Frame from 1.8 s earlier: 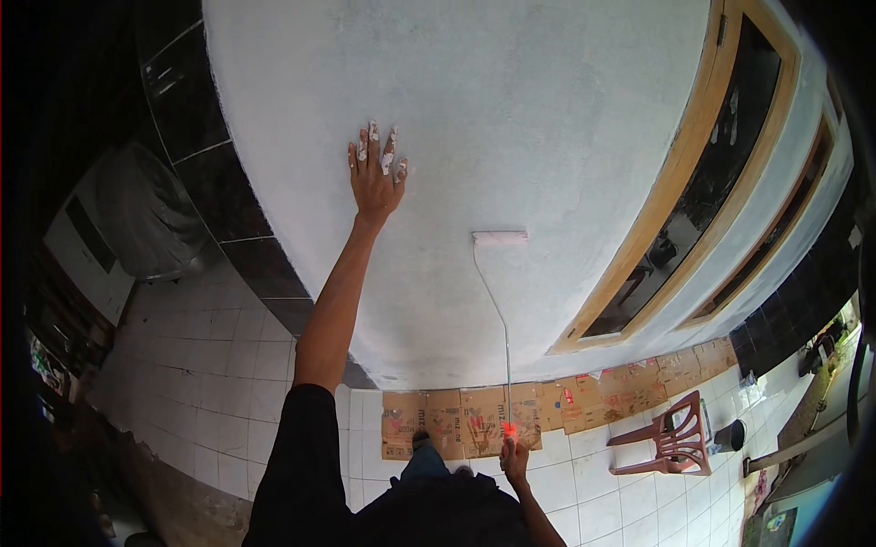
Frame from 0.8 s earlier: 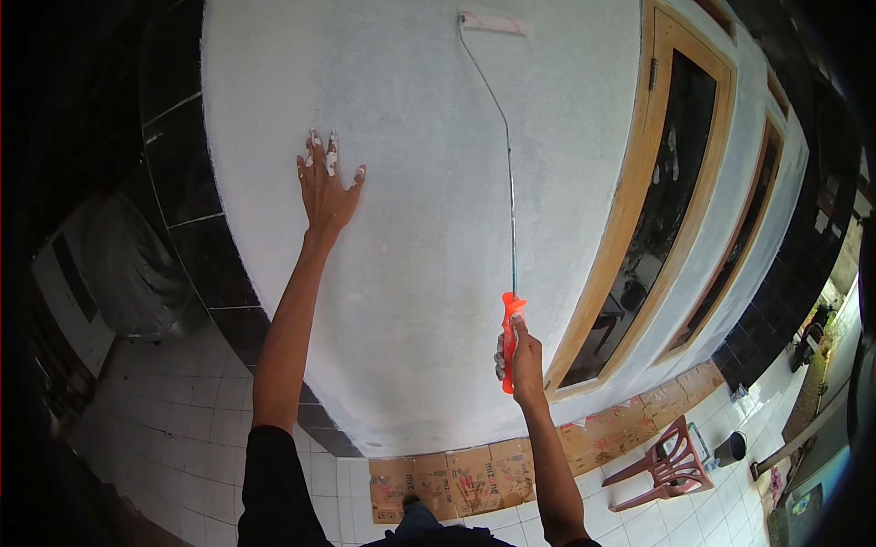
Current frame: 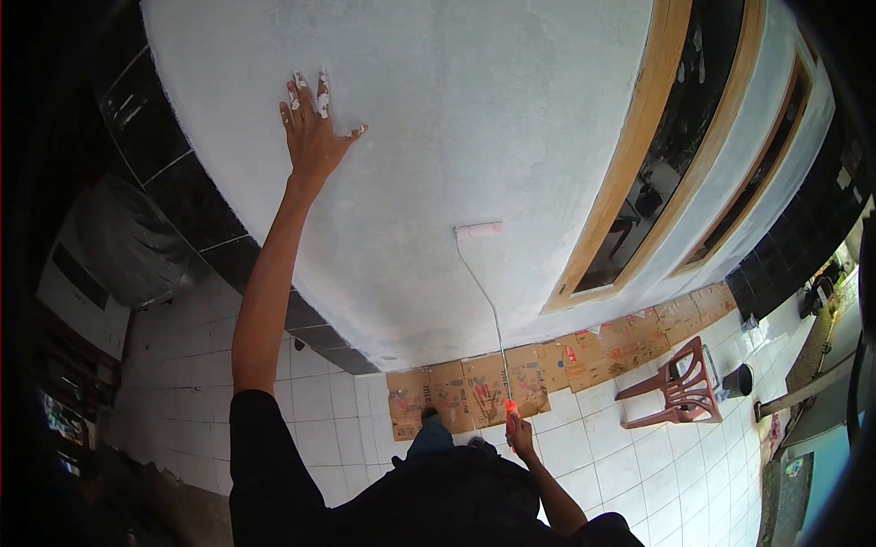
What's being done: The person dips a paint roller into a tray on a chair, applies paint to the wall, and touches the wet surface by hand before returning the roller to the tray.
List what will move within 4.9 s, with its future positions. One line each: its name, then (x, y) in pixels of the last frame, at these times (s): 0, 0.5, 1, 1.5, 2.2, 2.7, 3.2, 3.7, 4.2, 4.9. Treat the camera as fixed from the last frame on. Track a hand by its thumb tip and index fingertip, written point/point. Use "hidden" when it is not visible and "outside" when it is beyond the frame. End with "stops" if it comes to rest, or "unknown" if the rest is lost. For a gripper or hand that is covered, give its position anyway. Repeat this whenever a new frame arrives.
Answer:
long paint roller with orange handle: (498, 332) (496, 305) (497, 332) (501, 318) (528, 293) (525, 335) (557, 249) (537, 352) (576, 258) (542, 296)
left hand: (363, 123)/(323, 73) (366, 124)/(327, 76) (379, 149)/(338, 101) (379, 150)/(337, 101) unknown
right hand: (514, 412)/(510, 429) (515, 399)/(511, 418) (512, 415)/(510, 433) (517, 409)/(513, 428) (536, 386)/(528, 410) (539, 415)/(533, 436) (575, 357)/(564, 379) (553, 422)/(548, 442) (596, 357)/(586, 382) (557, 387)/(550, 407)

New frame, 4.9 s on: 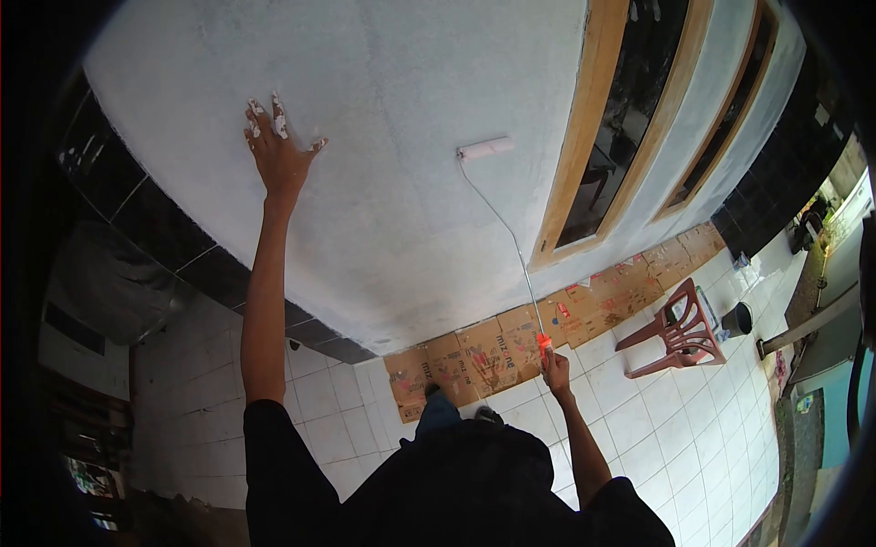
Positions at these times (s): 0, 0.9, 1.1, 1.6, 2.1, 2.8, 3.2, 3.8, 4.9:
long paint roller with orange handle: (520, 254) (492, 264) (493, 312) (493, 317) (484, 283) (479, 306) (461, 280) (445, 268) (415, 118)
left hand: (325, 135)/(277, 94) (325, 135)/(277, 96) (326, 133)/(278, 95) (325, 134)/(278, 97) (326, 135)/(278, 98) (328, 136)/(278, 98) (327, 136)/(278, 97) (327, 136)/(276, 97) (262, 139)/(220, 108)
right hand: (549, 346)/(545, 367) (517, 354)/(515, 376) (521, 389)/(522, 410) (522, 391)/(525, 413) (518, 368)/(519, 388) (517, 389)/(519, 405) (501, 373)/(502, 386) (489, 360)/(492, 371) (436, 266)/(429, 296)

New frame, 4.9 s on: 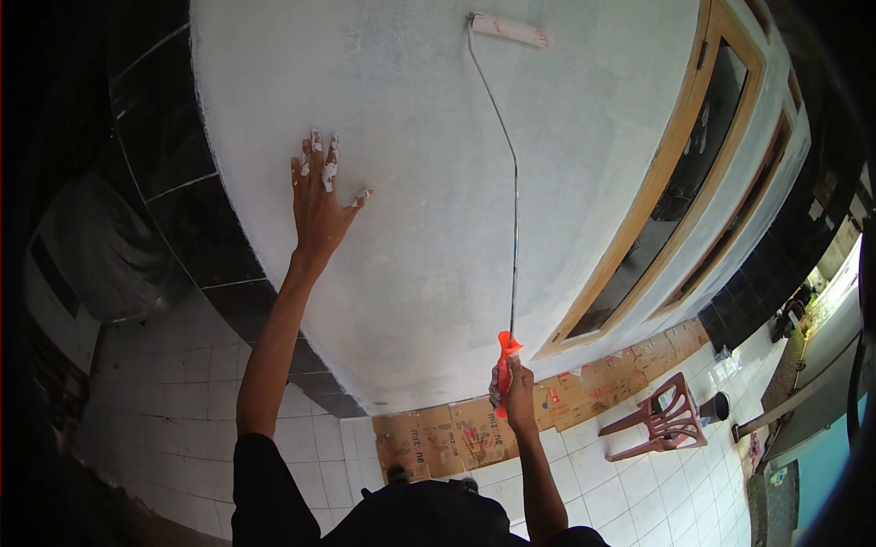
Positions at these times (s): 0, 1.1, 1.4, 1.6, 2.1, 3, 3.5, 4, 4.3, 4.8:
long paint roller with orange handle: (516, 219) (506, 227) (477, 331) (465, 388) (479, 303) (462, 324) (443, 324) (448, 289) (448, 170) (449, 308)
left hand: (366, 189)/(337, 137) (349, 195)/(332, 142) stops
right hand: (513, 356)/(498, 381) (497, 360)/(481, 388) (479, 428)/(470, 446) (479, 469)/(474, 486) (486, 419)/(479, 441) (477, 433)/(471, 451) (449, 433)/(443, 452) (452, 414)/(443, 434) (447, 318)/(431, 358) (444, 426)/(432, 446)

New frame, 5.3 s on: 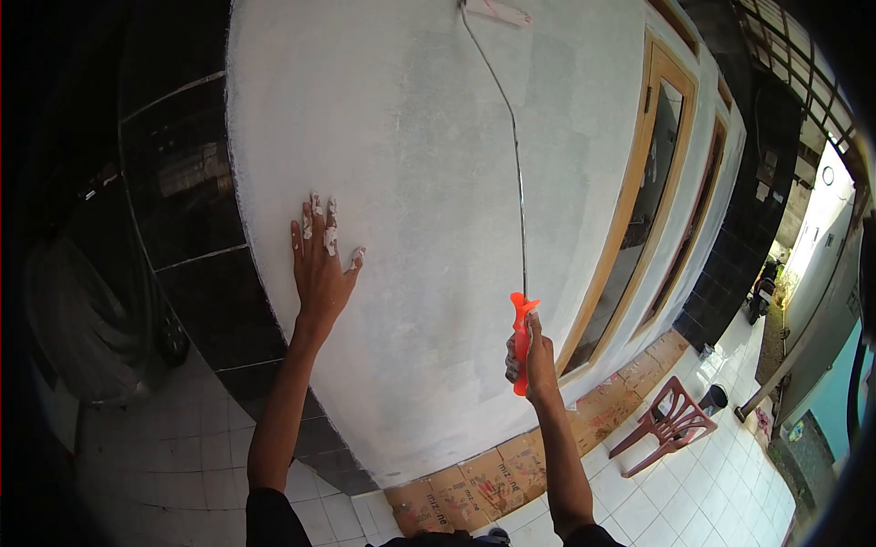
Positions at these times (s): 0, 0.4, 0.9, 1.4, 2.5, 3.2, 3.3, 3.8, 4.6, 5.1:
long paint roller with orange handle: (521, 198) (542, 252) (507, 388) (496, 453) (490, 459) (467, 456) (466, 452) (460, 434) (456, 420) (468, 482)
left hand: (358, 250)/(331, 201) (357, 249)/(332, 201) (361, 252)/(335, 206) (364, 267)/(343, 224) unknown
right hand: (535, 311)/(516, 349) (547, 363)/(529, 394) (528, 473)/(522, 490) (532, 518)/(533, 536) (527, 525)/(530, 542) (502, 524)/(503, 538) (502, 527)/(502, 537) (498, 510)/(500, 527) (496, 501)/(493, 519) (505, 538)/outside

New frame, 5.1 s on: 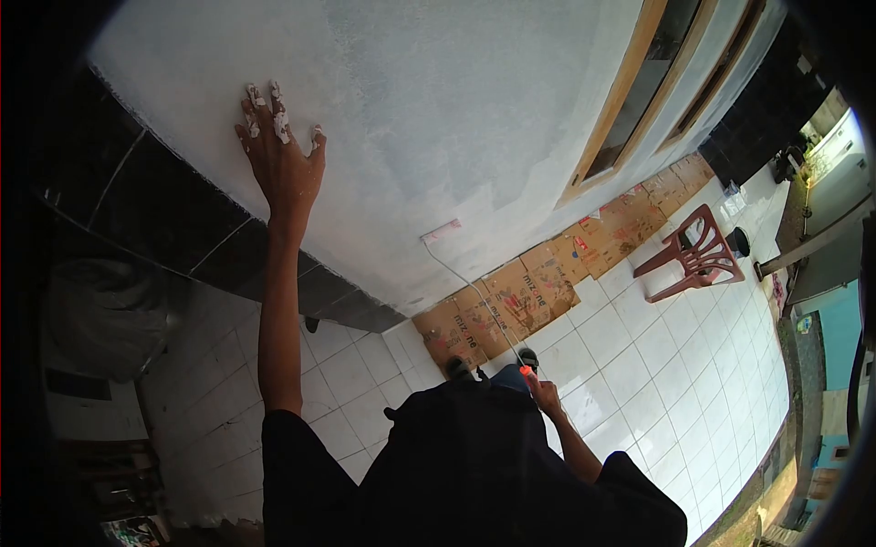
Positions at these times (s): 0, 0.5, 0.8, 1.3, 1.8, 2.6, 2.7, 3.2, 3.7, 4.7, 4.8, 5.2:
long paint roller with orange handle: (489, 308) (486, 214) (476, 114) outside outside outside (572, 4) outside (542, 164) (601, 178) (603, 168) (603, 208)
left hand: (312, 123)/(276, 82) (314, 124)/(274, 81) (311, 124)/(269, 84) (283, 56)/(233, 15) (267, 37)/outside (267, 49)/(225, 9) unknown
right hand: (531, 374)/(536, 397) (538, 322)/(535, 348) (527, 270)/(519, 304) (537, 153)/(521, 207) (567, 15)/(548, 88) (612, 94)/(591, 153) (603, 153)/(577, 203) (638, 81)/(616, 135) (582, 286)/(573, 312) (639, 261)/(637, 283) (641, 255)/(639, 278) (640, 277)/(642, 298)

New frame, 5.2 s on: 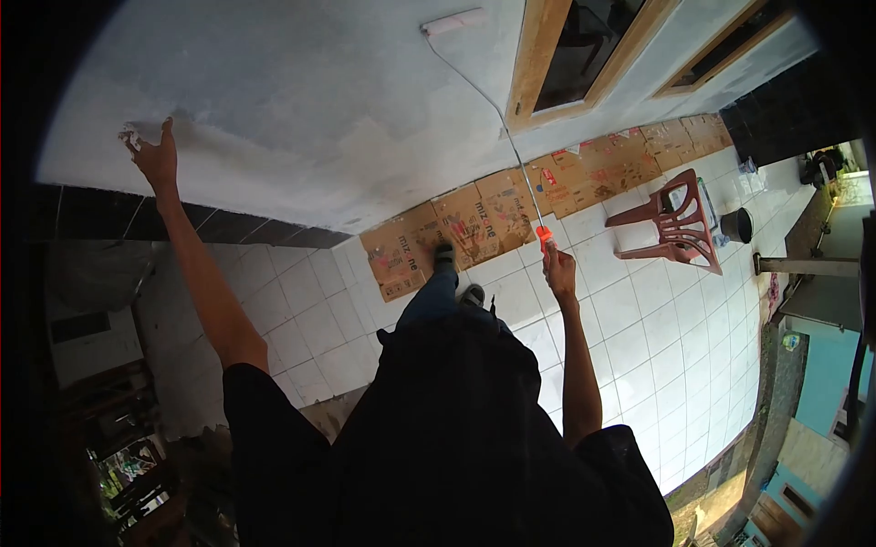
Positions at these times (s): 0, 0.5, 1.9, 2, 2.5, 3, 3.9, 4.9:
long paint roller with orange handle: (515, 148) (500, 115) (494, 198) (494, 196) (502, 154) (498, 198) (488, 163) (648, 198)
left hand: (169, 116)/(129, 130) (166, 113)/(129, 132) (160, 127)/(143, 149) (161, 126)/(144, 150) (165, 125)/(141, 145) (166, 121)/(141, 144) (167, 121)/(145, 142) (533, 141)/(535, 142)
right hand: (549, 241)/(549, 266) (540, 223)/(537, 248) (534, 270)/(536, 297) (535, 271)/(538, 298) (539, 251)/(536, 273) (535, 265)/(540, 291) (534, 269)/(536, 295) (609, 272)/(594, 288)

